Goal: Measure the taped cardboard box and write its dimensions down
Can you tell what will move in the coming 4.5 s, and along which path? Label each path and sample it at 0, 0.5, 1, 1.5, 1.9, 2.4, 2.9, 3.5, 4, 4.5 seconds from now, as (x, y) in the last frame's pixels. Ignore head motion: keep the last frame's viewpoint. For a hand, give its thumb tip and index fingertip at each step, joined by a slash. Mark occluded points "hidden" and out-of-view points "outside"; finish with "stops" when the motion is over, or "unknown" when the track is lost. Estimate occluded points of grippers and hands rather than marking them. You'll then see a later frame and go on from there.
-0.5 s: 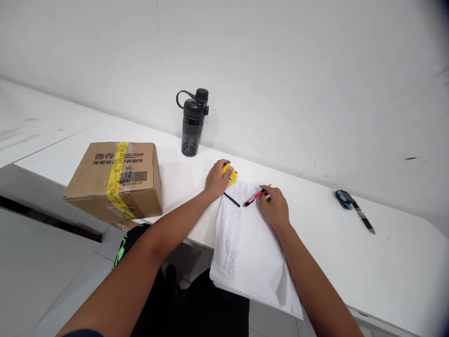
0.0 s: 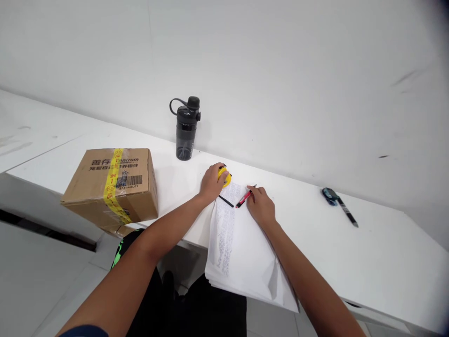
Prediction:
yellow tape measure: (224, 176) outside outside outside (94, 328) (97, 274) (110, 218) (118, 220) (194, 168) (164, 170)
red and black pen: (245, 198) (242, 200) (238, 205) stops
left hand: (227, 173)/(226, 167) outside outside/(81, 306) outside/(31, 226) (120, 147)/(102, 149) (122, 154)/(125, 155) (118, 158)/(119, 161) (104, 140)/(108, 137) (45, 178)/(46, 171) (79, 177)/(86, 177)

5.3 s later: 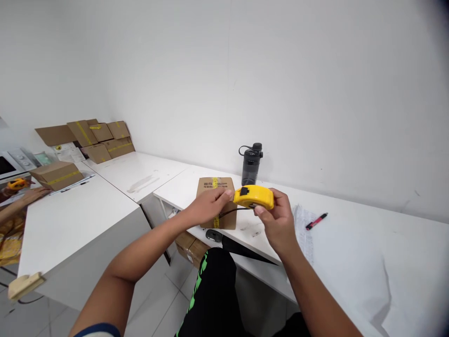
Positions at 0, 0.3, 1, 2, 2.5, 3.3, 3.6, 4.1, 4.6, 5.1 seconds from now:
cardboard box with yellow tape: (217, 201) (211, 197) (214, 192) (220, 193) stops
yellow tape measure: (254, 198) (271, 200) (276, 197) (267, 188) (253, 188) (303, 216) (300, 202) stops
red and black pen: (316, 221) (316, 221) (316, 221) (316, 221) (316, 221) (316, 221) (316, 221) (347, 237) (348, 215) (341, 215)
left hand: (235, 196)/(232, 203) (213, 204)/(207, 180) (211, 176)/(203, 189) (207, 179)/(200, 186) (207, 174)/(203, 186) (293, 193)/(308, 213) (304, 185)/(299, 199) (305, 194)/(296, 207) (303, 193)/(297, 205) (297, 194)/(298, 199)
right hand: (253, 205)/(262, 191) (277, 200)/(279, 198) (281, 196)/(285, 194) (266, 194)/(272, 177) (257, 199)/(259, 180) (318, 236)/(313, 217) (347, 222)/(332, 216) (340, 219)/(346, 221) (327, 200)/(318, 211) (315, 208)/(320, 219)

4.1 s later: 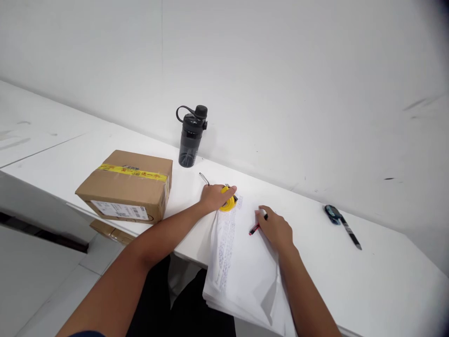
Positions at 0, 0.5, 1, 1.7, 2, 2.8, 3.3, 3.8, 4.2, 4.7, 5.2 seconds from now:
yellow tape measure: (227, 199) (227, 198) (228, 195) (225, 195) (226, 194) (226, 194) (226, 196) (226, 197) (229, 197) (216, 256) (152, 226)
red and black pen: (257, 225) (266, 210) (260, 209) (260, 210) (260, 209) (261, 208) (262, 208) (264, 209) (265, 210) (230, 204) (221, 235)
left hand: (235, 186)/(225, 199) (234, 185)/(226, 198) (228, 184)/(228, 189) (224, 183)/(229, 184) (224, 182)/(229, 184) (224, 183)/(230, 186) (224, 184)/(229, 184) (224, 184)/(232, 184) (224, 185)/(230, 188) (216, 238)/(225, 228) (53, 155)/(109, 165)
right hand: (256, 209)/(259, 207) (252, 194)/(242, 203) (240, 200)/(242, 210) (241, 201)/(242, 210) (242, 201)/(245, 212) (243, 201)/(243, 211) (244, 202)/(246, 212) (246, 201)/(248, 211) (249, 197)/(245, 206) (230, 209)/(227, 192) (123, 260)/(151, 209)

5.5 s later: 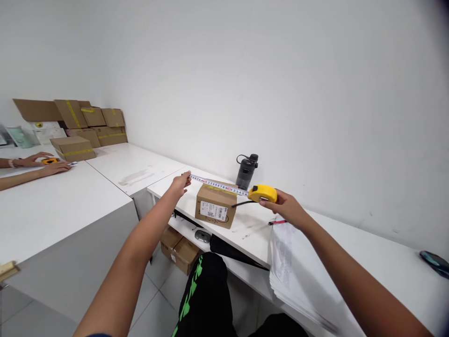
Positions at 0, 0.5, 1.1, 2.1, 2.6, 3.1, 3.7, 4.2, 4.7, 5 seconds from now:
cardboard box with yellow tape: (216, 205) (216, 205) (216, 205) (216, 205) (216, 205) (212, 195) (224, 212) (225, 207) stops
yellow tape measure: (263, 194) (261, 196) (256, 201) (221, 202) (244, 189) (250, 186) (213, 183) (246, 189) (259, 194) (244, 189)
left hand: (194, 171)/(191, 180) (214, 185)/(204, 184) (210, 179)/(202, 183) (233, 182)/(226, 185) (240, 174)/(238, 181) (196, 190)/(199, 184) (216, 192)/(208, 184) stops
right hand: (260, 202)/(259, 194) (260, 201)/(259, 197) (251, 207)/(259, 202) (213, 205)/(227, 193) (240, 195)/(247, 187) (242, 190)/(251, 184) (212, 189)/(216, 182) (246, 197)/(247, 190) (258, 201)/(259, 194) (242, 194)/(248, 190)

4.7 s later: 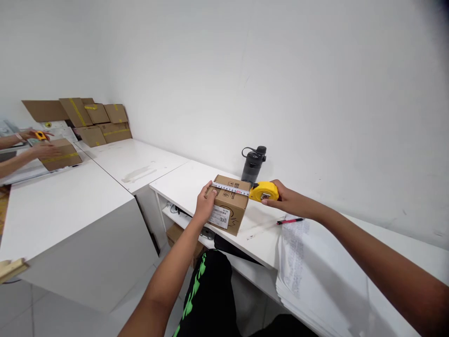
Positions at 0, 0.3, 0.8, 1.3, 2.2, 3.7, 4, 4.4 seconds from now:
cardboard box with yellow tape: (228, 203) (228, 206) (228, 211) (223, 193) stops
yellow tape measure: (265, 192) (247, 187) (219, 181) (311, 248) (296, 212) (293, 210) stops
red and black pen: (290, 221) (290, 221) (290, 221) (290, 221) (326, 205) (341, 229) stops
left hand: (214, 190)/(212, 181) (214, 190)/(211, 182) (215, 192)/(212, 181) (277, 256)/(274, 228) (295, 200)/(287, 208) (293, 196)/(283, 198) (295, 196)/(286, 199) (292, 196)/(293, 195)
right hand: (263, 200)/(265, 192) (245, 193)/(252, 188) (215, 187)/(222, 183) (305, 253)/(312, 235) (332, 213)/(331, 212) (319, 219)/(327, 231) stops

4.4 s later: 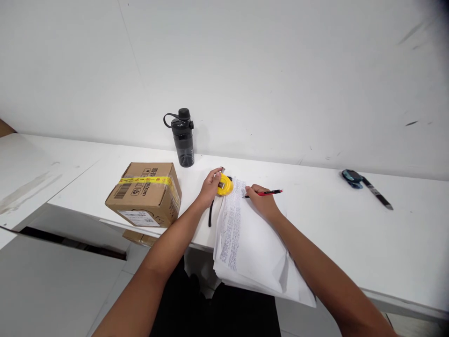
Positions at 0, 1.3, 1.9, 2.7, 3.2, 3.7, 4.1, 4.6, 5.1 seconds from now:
red and black pen: (264, 193) (265, 192) (268, 190) (266, 192) (264, 188) (258, 179) (251, 175) (266, 177) (260, 181)
right hand: (247, 187)/(255, 197) (249, 186)/(255, 197) (252, 187)/(257, 196) (254, 180)/(253, 181) (269, 183)/(261, 174) (268, 181)/(264, 170) (261, 180)/(259, 174) (255, 180)/(253, 180) (249, 180)/(246, 186)

